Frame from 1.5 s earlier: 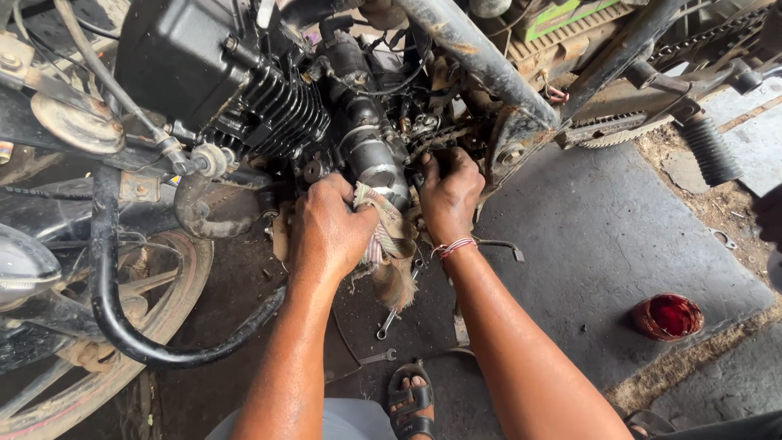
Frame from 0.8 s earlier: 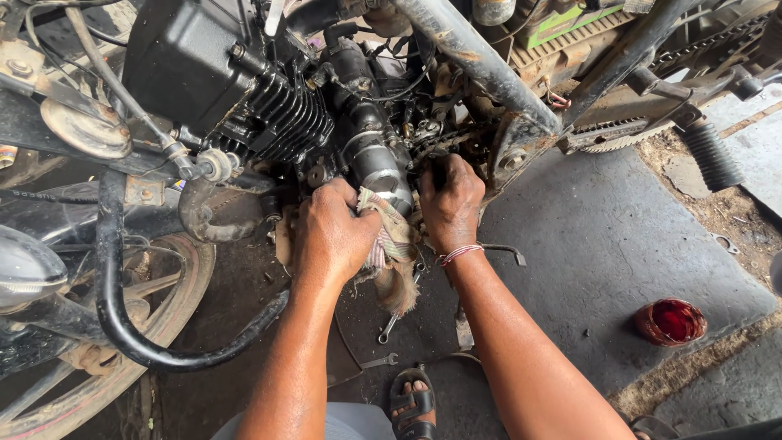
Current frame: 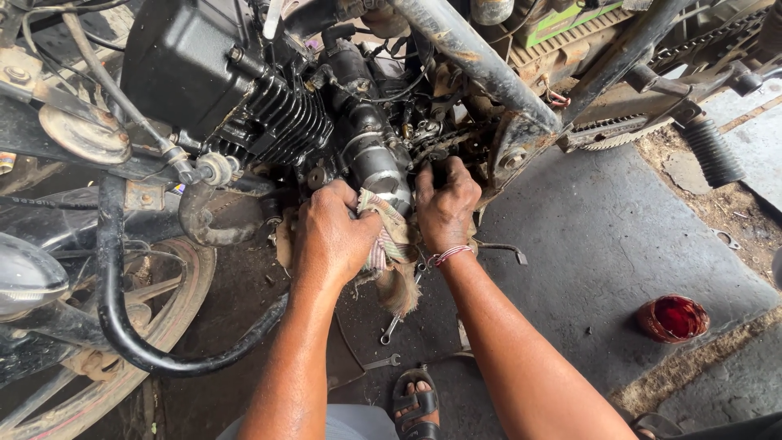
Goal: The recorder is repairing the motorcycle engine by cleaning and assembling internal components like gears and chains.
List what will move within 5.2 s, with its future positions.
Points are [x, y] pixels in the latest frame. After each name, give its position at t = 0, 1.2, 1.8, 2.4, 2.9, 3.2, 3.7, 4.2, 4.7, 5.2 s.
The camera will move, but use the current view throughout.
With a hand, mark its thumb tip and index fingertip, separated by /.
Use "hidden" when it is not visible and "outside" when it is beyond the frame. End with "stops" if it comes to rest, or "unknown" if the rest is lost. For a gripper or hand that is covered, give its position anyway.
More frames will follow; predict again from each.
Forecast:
dirty striped cloth rag: [391, 247] [392, 248] [393, 247] [391, 246] [391, 240] [387, 249] [384, 259] [392, 241] [450, 248] [448, 252]
small dark bolt: [588, 330] [588, 330] [588, 330] [588, 330] [588, 330] [588, 330] [564, 275] [542, 224] [511, 221] [471, 217]
left hand: [376, 211]/[361, 210] [378, 212]/[363, 211] [377, 211]/[362, 210] [375, 210]/[363, 208] [376, 205]/[361, 204] [360, 212]/[340, 203] [354, 219]/[343, 217] [371, 204]/[361, 194] [439, 219]/[447, 208] [451, 222]/[452, 223]
right hand: [426, 164]/[433, 172] [437, 156]/[439, 173] [426, 160]/[440, 163] [429, 160]/[438, 163] [460, 156]/[443, 172] [543, 268]/[536, 265] [576, 348]/[585, 347] [531, 199]/[539, 194] [459, 227]/[465, 220] [456, 223]/[464, 222]

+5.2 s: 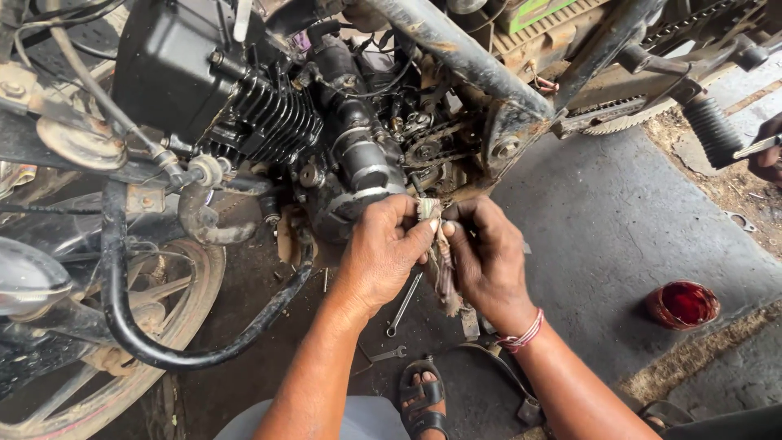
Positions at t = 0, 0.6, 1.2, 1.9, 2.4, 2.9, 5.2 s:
dirty striped cloth rag: [439, 251] [397, 218] [394, 218] [395, 219] [395, 219] [395, 224] [647, 251]
small dark bolt: [444, 215] [447, 167] hidden hidden hidden hidden hidden
left hand: [438, 222]/[441, 222] [354, 178]/[341, 177] [356, 182]/[343, 165] stops
right hand: [445, 222]/[453, 221] [452, 172]/[455, 167] [434, 161]/[437, 162] [434, 158]/[437, 167] [437, 156]/[434, 164] [432, 162]/[429, 166] [641, 210]/[638, 217]

